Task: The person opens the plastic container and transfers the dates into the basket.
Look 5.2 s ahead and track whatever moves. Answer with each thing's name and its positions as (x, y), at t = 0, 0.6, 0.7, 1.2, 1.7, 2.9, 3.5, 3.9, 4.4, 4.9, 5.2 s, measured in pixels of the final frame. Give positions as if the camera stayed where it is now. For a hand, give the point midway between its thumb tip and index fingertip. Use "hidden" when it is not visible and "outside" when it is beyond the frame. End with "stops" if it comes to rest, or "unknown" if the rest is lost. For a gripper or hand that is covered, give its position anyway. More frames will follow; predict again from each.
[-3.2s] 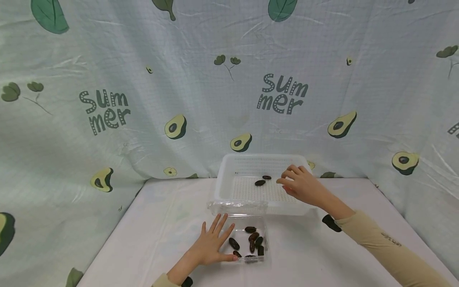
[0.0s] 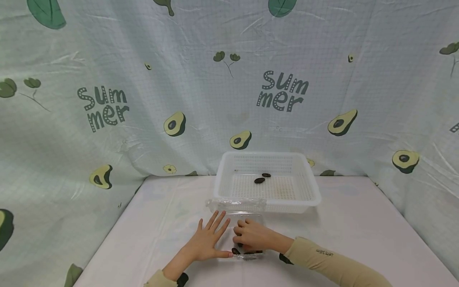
dark brown date: (239, 246) (239, 246) (239, 246) (242, 239) (256, 234) (301, 183) (293, 154) (283, 146) (279, 146) (276, 150) (274, 155)
right hand: (236, 244) (236, 246) (235, 246) (238, 245) (253, 243) (295, 191) (287, 161) (276, 149) (272, 149) (270, 153) (270, 157)

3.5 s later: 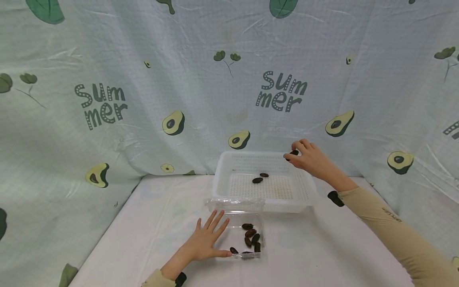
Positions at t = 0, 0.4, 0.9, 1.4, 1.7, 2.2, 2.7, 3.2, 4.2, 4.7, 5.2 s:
dark brown date: (293, 154) (282, 146) (278, 146) (275, 150) (273, 155) (270, 161) (272, 175) stops
right hand: (286, 161) (275, 149) (271, 149) (269, 153) (268, 157) (267, 162) (266, 162) (268, 161) (279, 193) (278, 220) (264, 241)

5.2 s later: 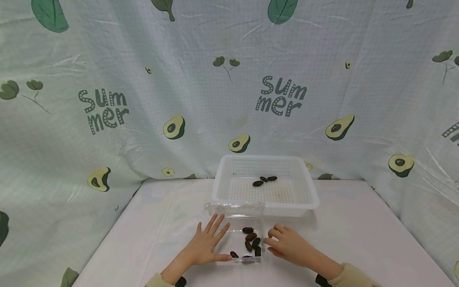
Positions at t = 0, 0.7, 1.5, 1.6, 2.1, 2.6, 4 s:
dark brown date: (247, 257) (247, 257) (245, 256) (245, 255) (245, 255) (246, 252) (263, 243)
right hand: (263, 246) (248, 250) (242, 255) (243, 254) (244, 257) (243, 253) (262, 242)

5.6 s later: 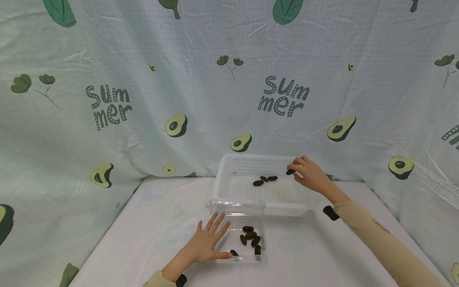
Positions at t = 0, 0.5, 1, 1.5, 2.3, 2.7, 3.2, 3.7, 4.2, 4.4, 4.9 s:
dark brown date: (290, 171) (283, 161) (285, 161) (284, 163) (287, 188) stops
right hand: (288, 172) (280, 161) (281, 162) (281, 163) (282, 162) (284, 163) (280, 170) (277, 181) (275, 209) (276, 221) (264, 240)

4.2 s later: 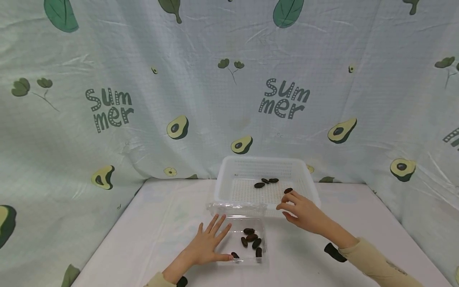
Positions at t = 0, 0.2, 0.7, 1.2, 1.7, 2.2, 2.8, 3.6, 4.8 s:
dark brown date: (235, 255) (235, 255) (235, 255) (235, 255) (235, 255) (235, 255) (236, 255) (240, 254) (268, 239)
right hand: (276, 211) (277, 223) (265, 243) (252, 248) (244, 255) (241, 257) (233, 257) (236, 257) (264, 240)

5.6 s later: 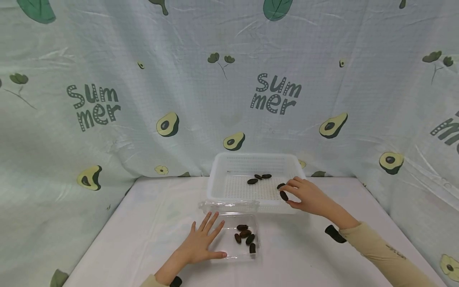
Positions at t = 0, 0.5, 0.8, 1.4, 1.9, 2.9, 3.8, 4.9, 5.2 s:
dark brown date: (283, 195) (285, 169) (281, 165) (275, 162) (272, 163) (263, 182) stops
right hand: (280, 197) (282, 170) (277, 166) (272, 162) (268, 164) (268, 165) (266, 189) (251, 237) (242, 239)

